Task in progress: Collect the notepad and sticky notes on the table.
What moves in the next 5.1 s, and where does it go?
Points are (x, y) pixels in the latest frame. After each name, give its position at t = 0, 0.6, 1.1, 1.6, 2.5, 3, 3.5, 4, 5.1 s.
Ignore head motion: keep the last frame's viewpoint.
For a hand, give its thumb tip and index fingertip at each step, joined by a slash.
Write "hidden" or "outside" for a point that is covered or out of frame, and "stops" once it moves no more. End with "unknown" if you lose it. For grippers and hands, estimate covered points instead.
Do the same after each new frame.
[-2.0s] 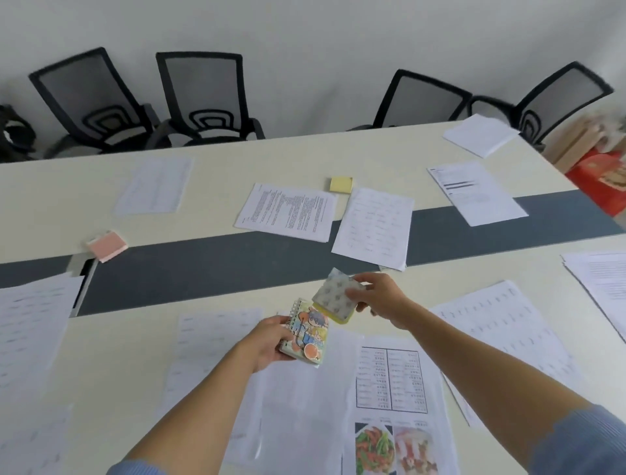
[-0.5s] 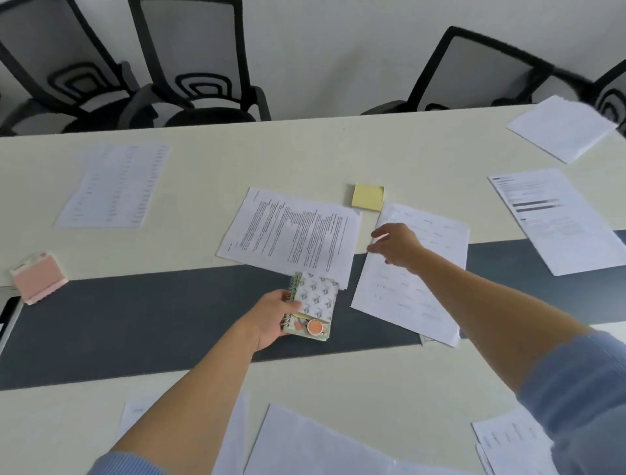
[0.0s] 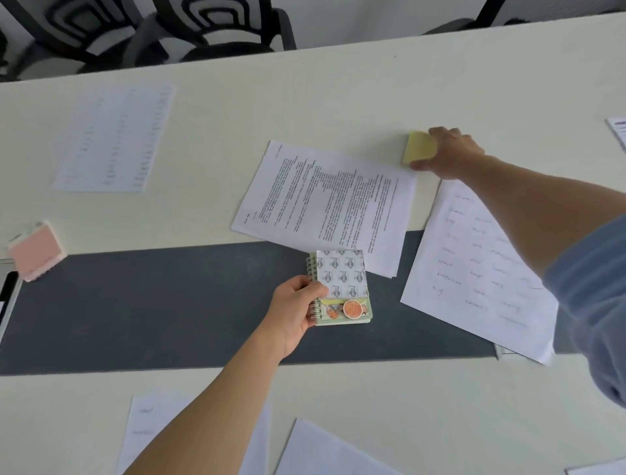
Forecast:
green spiral notepad with orange pictures: (341, 302) (343, 309) (352, 432) outside outside outside outside outside outside
sticky note pad with patterned backing: (341, 274) (343, 282) (338, 388) hidden hidden hidden hidden hidden hidden
yellow sticky note pad: (421, 148) (441, 169) (411, 397) outside outside outside outside outside outside
pink spiral notepad: (36, 252) (36, 252) (36, 252) (36, 252) (36, 252) (36, 252) (36, 252) (36, 250) (28, 328)
left hand: (327, 294)/(327, 289) (333, 304)/(332, 293) (336, 438)/(334, 392) outside outside outside outside outside outside
right hand: (409, 165)/(434, 130) (441, 167)/(452, 167) (419, 370)/(409, 365) outside outside outside outside outside/(4, 290) outside

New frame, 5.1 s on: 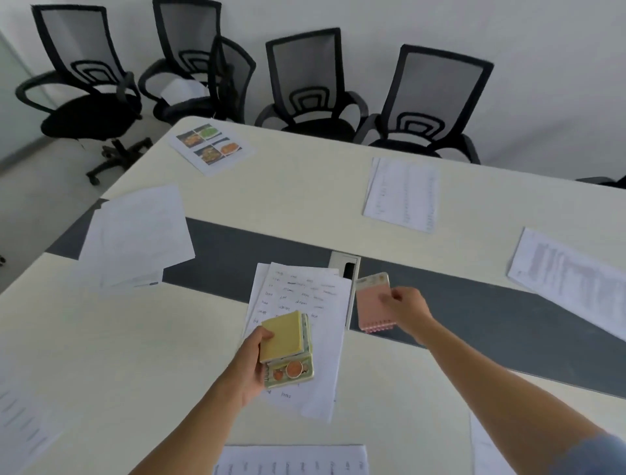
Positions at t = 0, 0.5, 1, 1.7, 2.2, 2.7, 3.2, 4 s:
green spiral notepad with orange pictures: (289, 367) (264, 432) outside (26, 462) (128, 406) (211, 470) (282, 439) (129, 339)
yellow sticky note pad: (282, 336) (262, 386) outside (38, 408) (144, 369) (242, 434) (303, 412) (143, 313)
pink spiral notepad: (375, 304) (318, 387) outside (96, 446) (181, 413) outside (313, 450) (177, 346)
left hand: (274, 335)/(283, 337) (246, 384)/(269, 382) outside outside/(27, 425) (129, 343)/(153, 364) (236, 412)/(244, 439) (300, 398)/(299, 417) (136, 304)/(146, 318)
right hand: (386, 296)/(381, 305) (318, 400)/(309, 415) outside (53, 408)/(81, 414) (160, 381)/(155, 406) outside outside (217, 414)/(252, 365)

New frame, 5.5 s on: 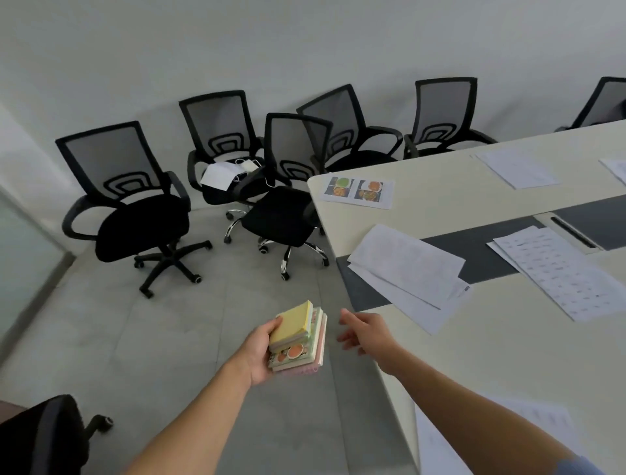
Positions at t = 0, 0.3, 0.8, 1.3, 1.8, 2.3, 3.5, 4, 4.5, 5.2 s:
green spiral notepad with orange pictures: (295, 351) (253, 306) (288, 213) (311, 180) (318, 173) (342, 186) stops
yellow sticky note pad: (291, 325) (251, 283) (292, 195) (317, 167) (326, 165) (353, 180) stops
pink spiral notepad: (308, 365) (262, 321) (292, 226) (309, 190) (314, 180) hidden hidden hidden hidden hidden
sheet with four food photos: (356, 190) (356, 190) (356, 190) (356, 190) (361, 195) (384, 216) (382, 223) (383, 237) (393, 232) (394, 225)
pile of blank white sheets: (409, 274) (409, 274) (409, 274) (409, 274) (409, 274) (409, 274) (409, 274) (409, 274) (409, 274) (431, 302)
left hand: (281, 319)/(298, 331) (245, 279)/(260, 291) (287, 194)/(296, 205) (315, 165)/(320, 175) (326, 163)/(329, 170) (353, 178)/(355, 182) (365, 197)/(375, 201) (362, 211)/(372, 211) (361, 206)/(369, 206) (365, 223)/(362, 226)
right hand: (343, 312)/(341, 328) (285, 273)/(284, 284) (311, 198)/(314, 201) (348, 186)/(358, 186) (347, 195)/(360, 186) (377, 214)/(382, 206) (399, 215)/(417, 222) (404, 219)/(418, 230) (422, 209)/(421, 216) (408, 255)/(415, 259)

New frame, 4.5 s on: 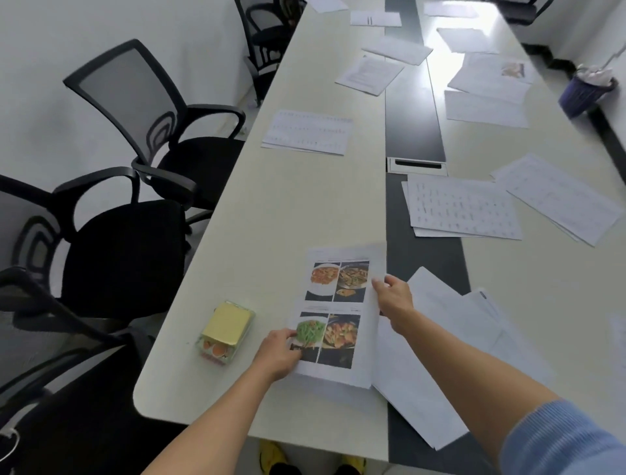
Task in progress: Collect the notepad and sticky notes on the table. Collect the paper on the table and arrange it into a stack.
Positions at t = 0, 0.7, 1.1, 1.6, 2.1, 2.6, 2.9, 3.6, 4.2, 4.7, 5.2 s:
yellow sticky note pad: hidden (390, 374) (399, 358) (397, 342) (287, 318) (228, 322) (215, 324) (180, 337) stops
sheet with four food photos: (335, 313) (327, 306) (321, 285) (321, 285) (321, 285) (321, 285) (321, 285) (321, 285) (336, 295) (347, 290) (394, 302)
plain white sheet: (333, 392) (333, 392) (333, 392) (333, 392) (333, 392) (333, 392) (333, 392) (333, 392) (333, 392) (364, 339) (396, 375)
pile of blank white sheets: (452, 348) (473, 346) (474, 346) (478, 347) (492, 351) stops
left hand: (299, 351)/(294, 331) (343, 368)/(342, 375) (384, 358)/(384, 353) (382, 342)/(378, 332) (269, 321)/(271, 312) (203, 321)/(205, 314) (189, 323)/(196, 315) (215, 303)/(225, 292) (286, 332)/(303, 315) (301, 325)/(316, 312) (367, 297)/(368, 290)
right hand: (375, 277)/(371, 281) (428, 341)/(426, 331) (430, 364)/(423, 362) (427, 361)/(425, 360) (303, 321)/(304, 319) (241, 321)/(252, 328) (228, 314)/(228, 325) (308, 291)/(317, 290) (379, 277)/(400, 278) (357, 277)/(365, 279) (420, 306)/(423, 308)

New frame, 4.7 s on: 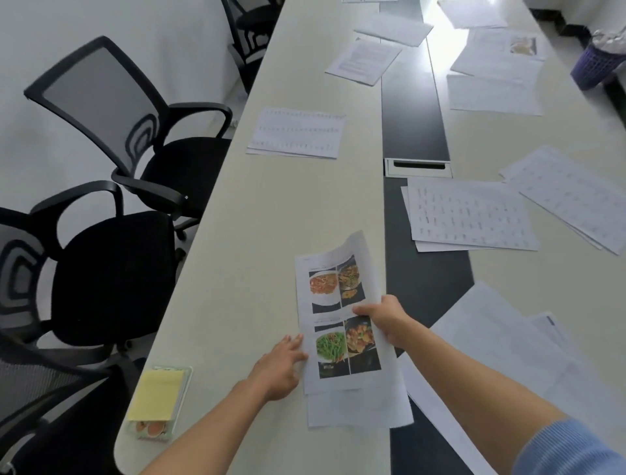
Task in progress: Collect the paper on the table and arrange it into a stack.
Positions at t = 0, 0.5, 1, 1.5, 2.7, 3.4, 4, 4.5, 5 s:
sheet with four food photos: (343, 316) (394, 332) (475, 360) (477, 363) (524, 354) (532, 368) (567, 403) (603, 454) (575, 436)
plain white sheet: (358, 404) (389, 452) (458, 449) (474, 448) hidden hidden hidden hidden hidden
pile of blank white sheets: (509, 367) (509, 367) (509, 367) (436, 441) hidden hidden hidden hidden hidden
left hand: (292, 367)/(309, 347) (364, 338)/(365, 327) (445, 341)/(450, 336) (460, 354)/(453, 334) (505, 346)/(518, 335) (517, 384)/(538, 377) (581, 405)/(596, 400) (624, 461)/outside (590, 439)/(582, 426)
right hand: (352, 310)/(362, 310) (423, 348)/(427, 346) (540, 403)/(548, 407) (552, 365)/(547, 372) (615, 375)/(622, 361) (587, 416)/(589, 395) outside outside outside

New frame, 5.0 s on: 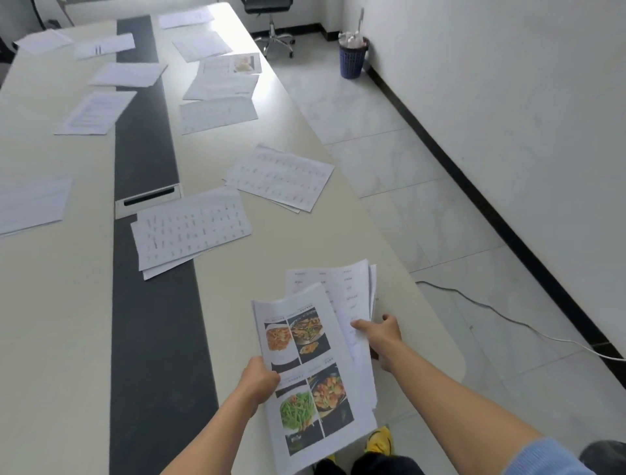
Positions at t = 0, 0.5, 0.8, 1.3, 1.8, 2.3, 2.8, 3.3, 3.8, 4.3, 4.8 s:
sheet with four food photos: (309, 372) (345, 322) (413, 327) hidden hidden hidden hidden hidden hidden hidden hidden
sheets printed with word columns: (342, 309) (423, 244) (450, 236) (503, 236) (434, 195) (337, 188) (306, 197) (300, 212) (298, 209) (303, 219) (317, 212)
sheets printed with word columns: (280, 178) (280, 178) (280, 178) (280, 178) (280, 178) (280, 178) (280, 178) (280, 178) (256, 154) (243, 167) (272, 208)
left hand: (275, 378)/(281, 368) (321, 320)/(326, 309) (398, 256)/(405, 256) (461, 188)/(490, 204) (442, 168)/(417, 175) (346, 188)/(329, 181) (305, 203)/(300, 198) (300, 213)/(295, 216) (298, 211)/(292, 211) (270, 215)/(273, 218) (240, 209)/(255, 209)
right hand: (353, 324)/(377, 320) (455, 239)/(448, 242) (495, 217)/(484, 219) (546, 207)/(530, 211) (472, 159)/(452, 160) (364, 169)/(354, 159) (318, 160)/(311, 164) (279, 143)/(286, 149) (258, 138)/(255, 138) (235, 138)/(232, 144) (272, 179)/(271, 183)

